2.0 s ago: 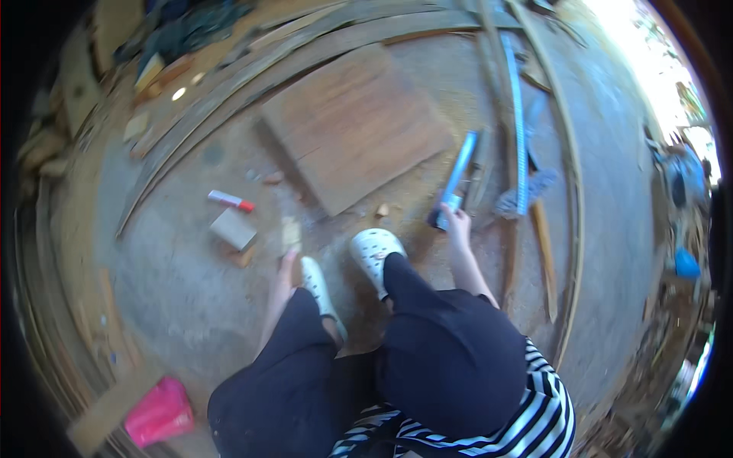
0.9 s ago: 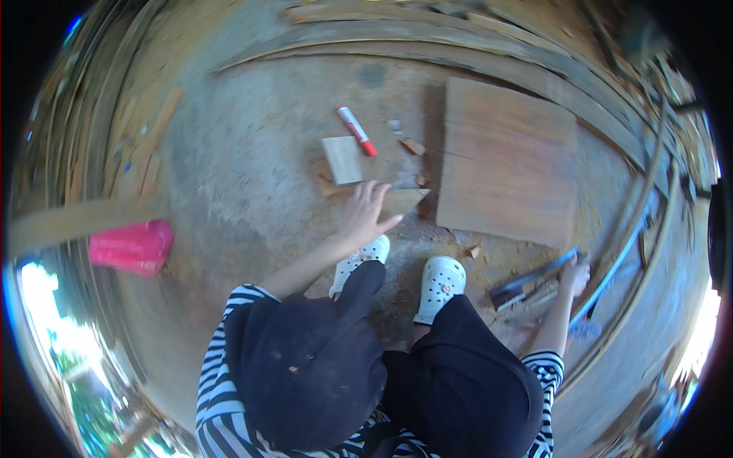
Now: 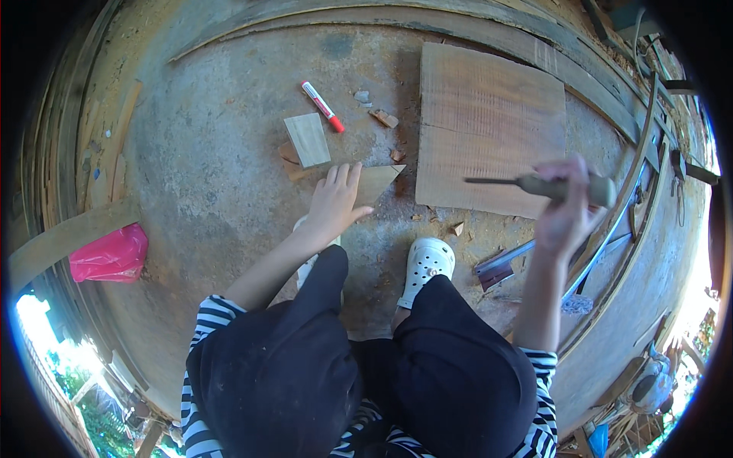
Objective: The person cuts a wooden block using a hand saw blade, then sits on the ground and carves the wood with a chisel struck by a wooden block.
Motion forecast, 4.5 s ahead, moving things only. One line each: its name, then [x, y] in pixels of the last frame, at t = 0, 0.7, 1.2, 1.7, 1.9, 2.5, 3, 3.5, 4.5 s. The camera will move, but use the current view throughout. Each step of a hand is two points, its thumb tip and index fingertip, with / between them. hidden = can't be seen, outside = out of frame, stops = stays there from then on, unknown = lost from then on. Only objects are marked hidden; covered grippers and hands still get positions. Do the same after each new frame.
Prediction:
pointed wooden workpiece: [371, 183] [375, 185] [376, 184] [377, 186] hidden hidden hidden hidden [351, 178]
wooden-handled chisel: [547, 187] [443, 156] [441, 146] [452, 163] [422, 162] [374, 205] [372, 212] [382, 209] [399, 217]
left hand: [366, 208]/[358, 165] [369, 208]/[364, 167] [371, 210]/[367, 167] [371, 210]/[368, 167] [364, 209]/[361, 169] [375, 180]/[386, 162] [350, 179]/[357, 157] [339, 192]/[344, 166] [362, 209]/[357, 169]
right hand: [575, 160]/[566, 166] [442, 125]/[442, 143] [434, 118]/[436, 138] [438, 137]/[438, 150] [411, 150]/[416, 152] [360, 221]/[372, 211] [356, 233]/[368, 219] [373, 213]/[383, 210] [389, 214]/[393, 204]

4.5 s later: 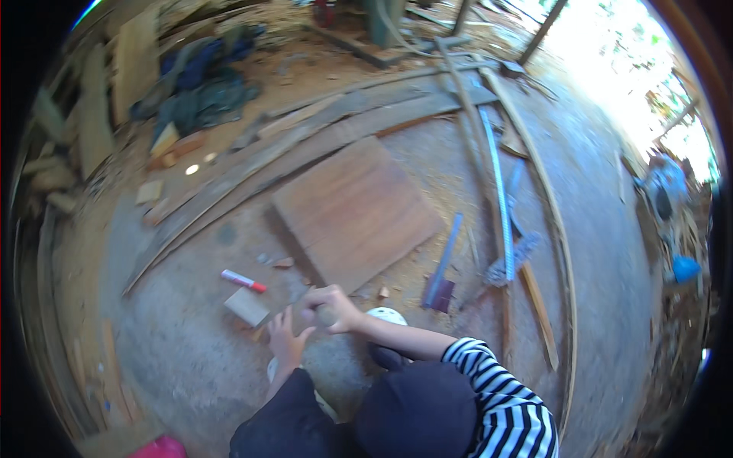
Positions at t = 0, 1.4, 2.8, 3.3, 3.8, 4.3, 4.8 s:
pointed wooden workpiece: [291, 317] [315, 319] [320, 316] [316, 322] [312, 328] stops
wooden-handled chisel: [321, 314] [348, 293] [335, 289] [320, 283] [331, 307] [322, 328] [316, 318]
pale tapered wooden block: [246, 307] [246, 307] [246, 307] [246, 307] [246, 307] [245, 305] [284, 247]
left hand: [312, 331]/[287, 308] [321, 331]/[300, 318] [333, 340]/[316, 311] [310, 303]/[278, 275] [343, 298]/[333, 305] [332, 313]/[329, 312] [327, 304]/[321, 312]
right hand: [310, 315]/[309, 308] [329, 286]/[338, 295] [314, 280]/[325, 289] [298, 285]/[309, 289] [293, 268]/[296, 259] [249, 324]/[270, 308] [290, 261]/[297, 246]

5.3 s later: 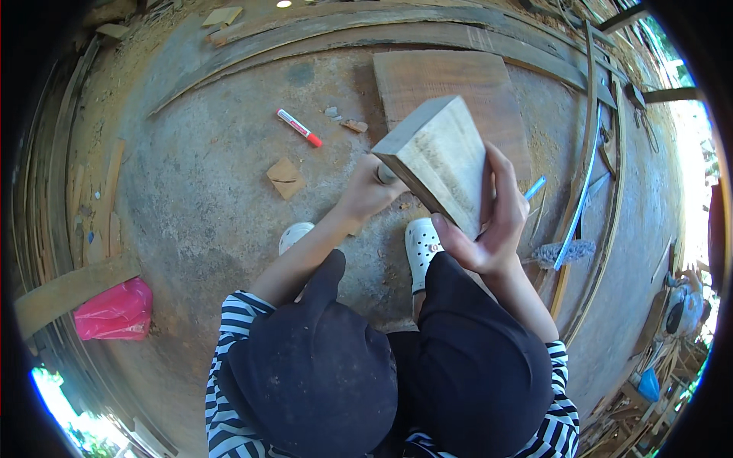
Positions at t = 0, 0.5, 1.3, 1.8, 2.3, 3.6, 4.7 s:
pale tapered wooden block: [438, 160] [423, 186] [427, 180] [416, 185] [443, 176] [445, 174] [422, 180]
left hand: [410, 183]/[415, 163] [408, 181]/[411, 155] [417, 185]/[422, 155] [411, 184]/[416, 157] [416, 187]/[422, 164] [410, 199]/[425, 175] [416, 184]/[417, 182]
right hand: [432, 215]/[467, 146] [421, 221]/[458, 160] [424, 225]/[454, 148] [415, 225]/[433, 162] [438, 220]/[470, 148] [427, 216]/[454, 144] [433, 219]/[454, 150]

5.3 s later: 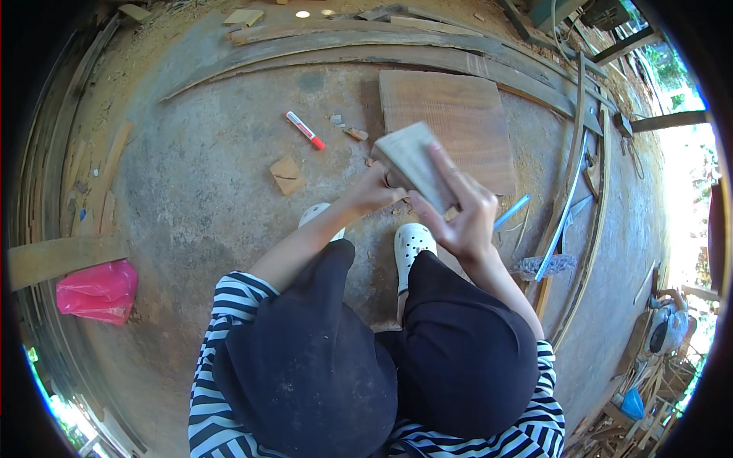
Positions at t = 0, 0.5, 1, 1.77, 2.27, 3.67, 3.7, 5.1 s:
wooden-handled chisel: [391, 180] [391, 177] [390, 181] [390, 182] [394, 181] [391, 191] [390, 184] [347, 159]
pale tapered wooden block: [417, 165] [425, 161] [423, 164] [416, 169] [430, 167] [407, 170] [408, 159] [456, 161]
left hand: [413, 177]/[412, 180] [409, 187]/[408, 189] [409, 186]/[412, 183] [411, 188]/[416, 180] [409, 190]/[418, 182] [415, 186]/[410, 192] [411, 185]/[408, 189] [374, 165]/[367, 169]
right hand: [418, 200]/[441, 143] [421, 200]/[442, 145] [424, 205]/[452, 147] [428, 209]/[455, 152] [424, 209]/[454, 150] [414, 198]/[431, 141] [416, 198]/[433, 138] [456, 158]/[462, 133]

